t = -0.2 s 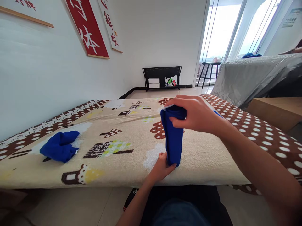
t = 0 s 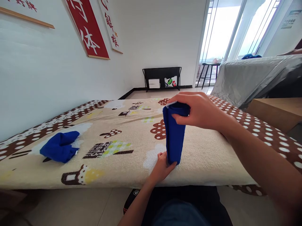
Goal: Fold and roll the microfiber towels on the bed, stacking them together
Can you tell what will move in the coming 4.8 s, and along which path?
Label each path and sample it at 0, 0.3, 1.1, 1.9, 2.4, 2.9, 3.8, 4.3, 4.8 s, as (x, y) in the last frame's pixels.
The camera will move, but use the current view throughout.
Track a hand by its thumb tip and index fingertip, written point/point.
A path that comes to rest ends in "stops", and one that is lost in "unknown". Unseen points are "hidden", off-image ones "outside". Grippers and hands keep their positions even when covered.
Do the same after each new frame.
rolled blue microfiber towel: (175, 134) (179, 135) (179, 136) (183, 132) (208, 120) (223, 112) (208, 122) stops
left hand: (176, 162)/(174, 159) (176, 162)/(174, 158) (175, 162)/(174, 160) (177, 162)/(176, 155) (178, 165)/(179, 156) (177, 165)/(179, 156) (164, 158)/(166, 154) unknown
right hand: (175, 115)/(168, 107) (182, 114)/(172, 110) (182, 113)/(173, 111) (188, 108)/(178, 104) unknown

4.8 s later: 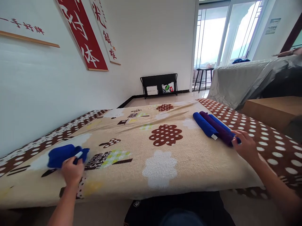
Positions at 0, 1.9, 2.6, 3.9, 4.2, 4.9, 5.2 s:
blue microfiber towel with white tag: hidden (162, 156) (172, 159) (158, 147) (160, 151) stops
right hand: (235, 139)/(231, 131) (198, 150)/(195, 149) (253, 147)/(250, 142) (226, 150)/(225, 156) (232, 162)/(233, 167) (196, 130)/(195, 130) (193, 132)/(195, 130)

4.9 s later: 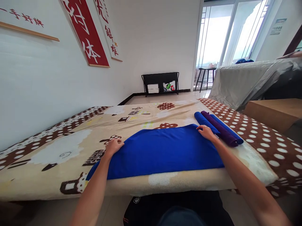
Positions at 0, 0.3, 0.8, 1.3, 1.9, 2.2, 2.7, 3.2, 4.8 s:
left hand: (124, 143)/(121, 142) (129, 144)/(126, 144) (132, 138)/(130, 138) (126, 137)/(126, 135) (126, 142)/(125, 140) (127, 142)/(126, 142) (123, 137)/(121, 135) (119, 136)/(121, 131) unknown
right hand: (197, 129)/(197, 129) (194, 131)/(196, 130) (195, 128)/(195, 126) (192, 131)/(194, 130) (192, 130)/(194, 129) (192, 128)/(194, 126) (193, 131)/(194, 127) (189, 133)/(191, 129) (234, 166)/(238, 172)

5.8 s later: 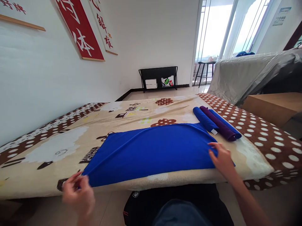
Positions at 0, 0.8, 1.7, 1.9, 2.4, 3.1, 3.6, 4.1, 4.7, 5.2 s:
left hand: (95, 171)/(92, 166) (163, 153)/(164, 144) (163, 154)/(164, 144) (162, 154)/(164, 144) (154, 157)/(155, 146) (126, 161)/(124, 153) (157, 139)/(157, 132) (121, 136)/(116, 134) (123, 136)/(120, 134) (160, 133)/(159, 128)
right hand: (210, 151)/(208, 146) (165, 153)/(161, 145) (167, 154)/(163, 146) (168, 155)/(165, 146) (183, 154)/(180, 144) (205, 158)/(203, 148) (167, 140)/(166, 133) (192, 129)/(194, 124) (192, 128)/(192, 125) (168, 132)/(167, 128)

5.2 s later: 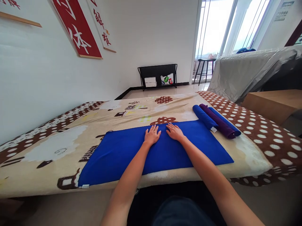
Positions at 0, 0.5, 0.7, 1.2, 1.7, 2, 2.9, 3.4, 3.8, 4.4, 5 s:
blue microfiber towel with white tag: (158, 148) (157, 148) (157, 147) (157, 148) (157, 147) (157, 147) (157, 148) (158, 149) (158, 148) (158, 147) (166, 136)
left hand: (160, 132)/(158, 127) (127, 133)/(124, 130) (123, 134)/(118, 132) (119, 147)/(116, 141) (91, 175)/(90, 163) (92, 175)/(90, 164) (160, 138)/(160, 133) (157, 126)/(154, 124) (156, 125)/(154, 123) (156, 121)/(153, 119) (129, 93)/(127, 92)
right hand: (167, 131)/(167, 126) (193, 125)/(193, 122) (194, 125)/(195, 122) (200, 141)/(198, 135) (220, 159)/(215, 150) (212, 152)/(211, 147) (156, 177)/(153, 164) (164, 176)/(159, 169) (162, 171)/(157, 168) (160, 176)/(155, 175) (206, 107)/(206, 104)

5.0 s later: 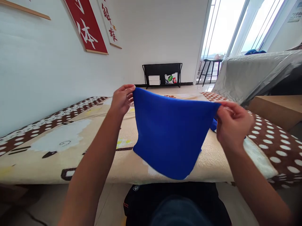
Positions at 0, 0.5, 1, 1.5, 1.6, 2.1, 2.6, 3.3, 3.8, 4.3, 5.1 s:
blue microfiber towel with white tag: (171, 134) (168, 115) (166, 114) (168, 117) (168, 117) (168, 116) (169, 107) (169, 110) (168, 104) (169, 124) (168, 125)
left hand: (136, 89)/(133, 87) (112, 81)/(114, 76) (113, 81)/(111, 76) (118, 85)/(114, 81) (118, 86)/(115, 81) (122, 88)/(121, 85) (124, 77)/(121, 76) (124, 79)/(123, 77) (113, 77)/(113, 76) (118, 80)/(114, 79) (142, 140)/(142, 141)
right hand: (215, 107)/(215, 104) (244, 66)/(222, 70) (220, 74)/(222, 69) (213, 76)/(215, 75) (212, 76)/(213, 76) (208, 80)/(210, 79) (208, 71)/(211, 73) (210, 71)/(212, 71) (216, 71)/(220, 71) (211, 70)/(216, 73) (201, 131)/(202, 133)

